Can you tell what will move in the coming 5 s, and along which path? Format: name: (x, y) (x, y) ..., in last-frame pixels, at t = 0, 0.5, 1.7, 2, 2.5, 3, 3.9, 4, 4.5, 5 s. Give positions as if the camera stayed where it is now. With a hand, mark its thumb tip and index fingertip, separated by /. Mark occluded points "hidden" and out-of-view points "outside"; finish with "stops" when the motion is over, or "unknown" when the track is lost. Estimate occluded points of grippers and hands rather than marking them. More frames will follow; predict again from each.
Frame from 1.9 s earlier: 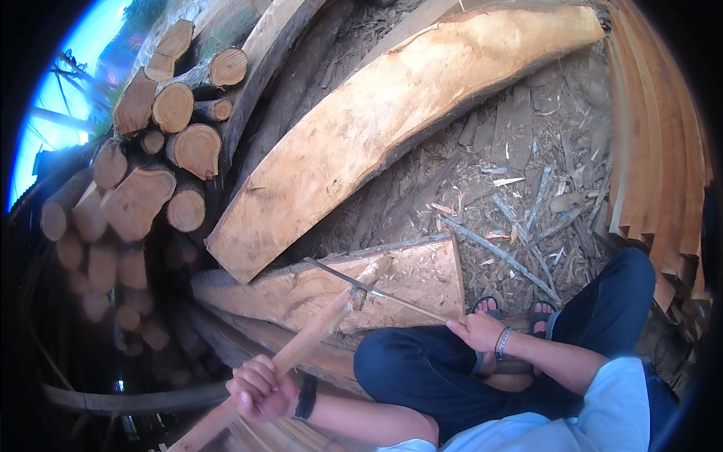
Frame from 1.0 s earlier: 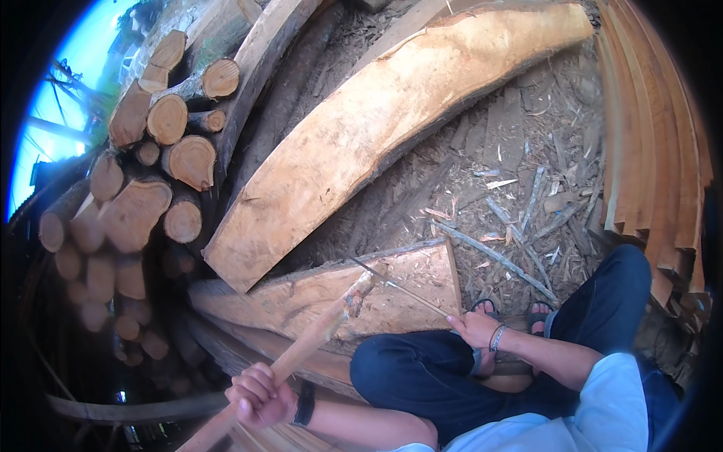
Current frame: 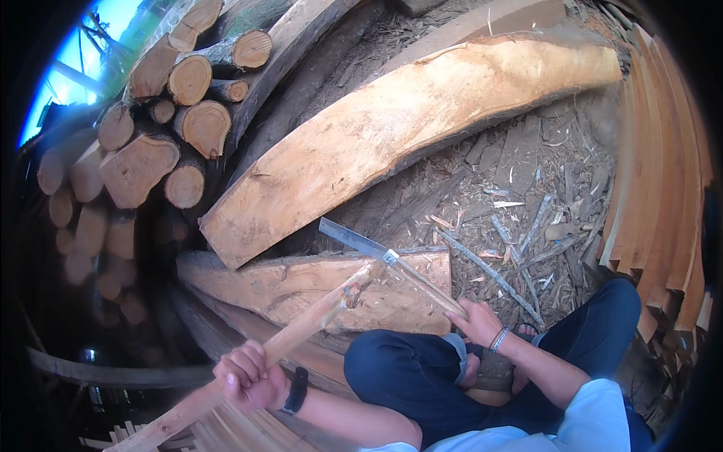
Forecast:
long wooden stick: (265, 355) (224, 393) (245, 405) (248, 407) (246, 398) (243, 390) (227, 383) (228, 383) (271, 347) (281, 346)
long-handled machete: (407, 269) (419, 293) (351, 219) (352, 211) (353, 203) (342, 219) (415, 288) (416, 294) (399, 299) (410, 296)
left hand: (230, 374)/(247, 386) (235, 373)/(252, 384) (262, 378)/(276, 380) (265, 374)/(281, 375) (268, 371)/(281, 376) (271, 366)/(284, 370) (241, 365)/(259, 375) (238, 366)/(256, 377) (231, 363)/(248, 377) (239, 370)/(255, 382)
right hand: (452, 314)/(464, 317) (457, 326)/(465, 321) (382, 262)/(385, 260) (382, 258)/(388, 257) (383, 253)/(389, 252) (380, 258)/(389, 254) (471, 321)/(474, 308) (470, 328)/(472, 316) stops

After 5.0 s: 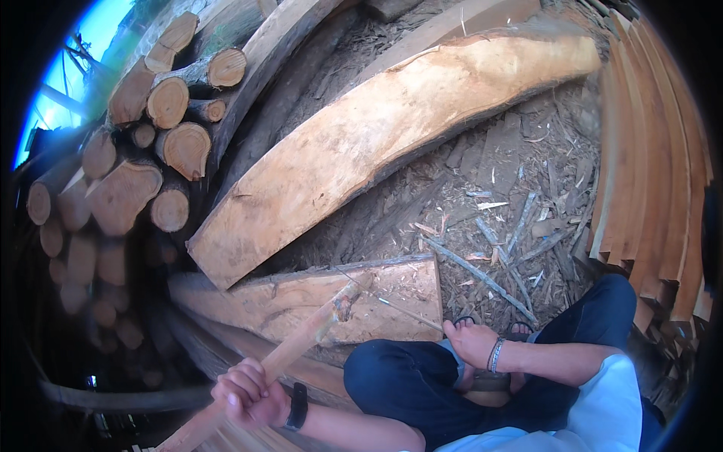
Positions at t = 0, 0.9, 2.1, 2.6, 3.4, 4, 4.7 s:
long wooden stick: (268, 368) (269, 365) (272, 370) (275, 368) (257, 364) (252, 368) (253, 368)
long-handled machete: (395, 307) (410, 294) (398, 297) (401, 296) (400, 300) (395, 305) (391, 301)
left hand: (230, 394)/(246, 404) (231, 392)/(247, 401) (245, 404)/(252, 408) (240, 405)/(250, 409) (210, 380)/(233, 392) (203, 376)/(228, 391) (206, 381)/(231, 395)

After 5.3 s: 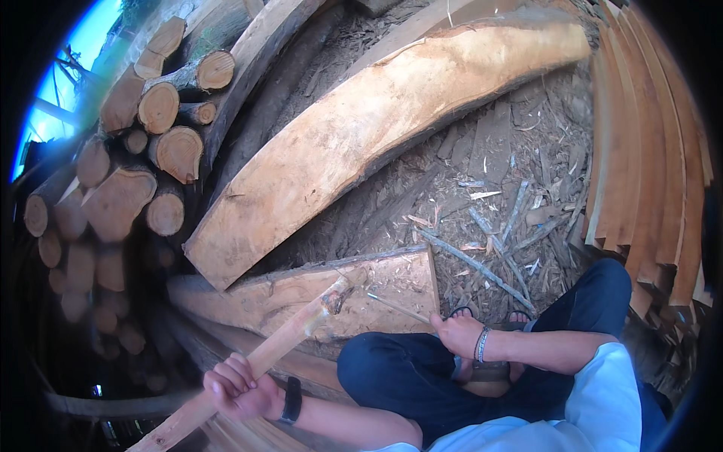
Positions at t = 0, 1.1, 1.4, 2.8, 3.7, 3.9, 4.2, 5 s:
long wooden stick: (251, 365) (251, 372) hidden (252, 372) (245, 383) (238, 389) (239, 388) (245, 381)
long-handled machete: (384, 302) (375, 308) (385, 299) (417, 296) (409, 290) (384, 288) (378, 289) (408, 293)

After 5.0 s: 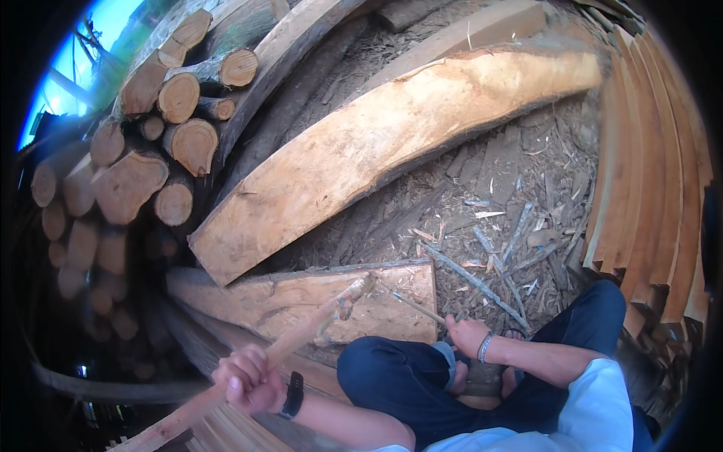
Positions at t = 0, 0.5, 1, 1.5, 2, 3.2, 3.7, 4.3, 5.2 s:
long wooden stick: (251, 371) (243, 372) (236, 375) (238, 375) hidden (231, 375) stops
long-handled machete: (411, 303) (416, 282) (387, 288) (422, 312) (423, 303) (425, 313) (421, 309) stops
right hand: (454, 334)/(455, 326) (437, 321)/(443, 319) (445, 331)/(448, 316) (448, 338)/(454, 331) (450, 327)/(456, 315) (446, 332)/(454, 329) (453, 336)/(459, 324) stops

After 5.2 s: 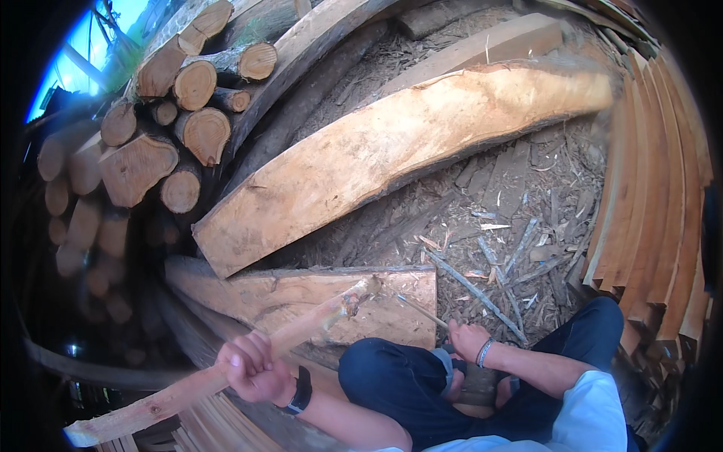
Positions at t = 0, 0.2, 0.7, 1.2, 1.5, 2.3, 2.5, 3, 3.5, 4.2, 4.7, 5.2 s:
long wooden stick: (232, 366) (230, 365) (228, 366) (225, 368) (213, 361) (175, 256) (163, 267) (179, 243) (179, 239) (182, 239) (171, 267) (172, 273)
long-handled machete: (423, 311) (430, 312) (407, 298) (430, 320) (438, 307) (408, 314) (416, 307) (421, 306) (414, 277) (424, 308) (426, 291) (411, 272)
right hand: (455, 339)/(458, 329) (451, 335)/(457, 333) (448, 334)/(455, 325) (442, 339)/(449, 342) (446, 327)/(452, 326) (451, 338)/(452, 325) (453, 334)/(459, 324) (455, 331)/(462, 323) (450, 325)/(457, 314) (459, 332)/(464, 322) (449, 320)/(456, 322) (446, 323)/(454, 313)

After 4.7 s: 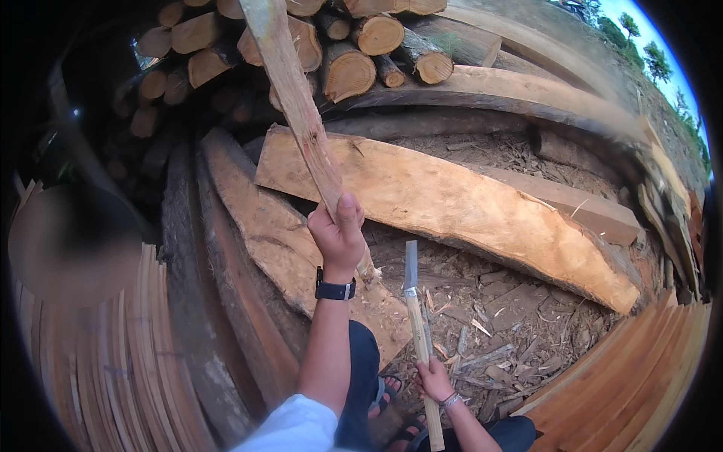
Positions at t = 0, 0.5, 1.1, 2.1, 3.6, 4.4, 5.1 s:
long wooden stick: (313, 141) (310, 146) (319, 149) (300, 148) (282, 150) (267, 151) (266, 165)
long-handled machete: (418, 328) (421, 306) (403, 345) (394, 347) (397, 346) (425, 313) (397, 346)
left hand: (344, 193)/(355, 210) (346, 201)/(355, 216) (351, 202)/(362, 218) (346, 200)/(359, 214) (334, 199)/(349, 213) (324, 198)/(340, 213) (325, 207)/(340, 218)
right hand: (417, 361)/(419, 366) (416, 360)/(426, 359) (407, 369)/(405, 375) (401, 379)/(410, 376) (406, 381)/(415, 375) (418, 362)/(423, 363) (402, 371)/(403, 377)

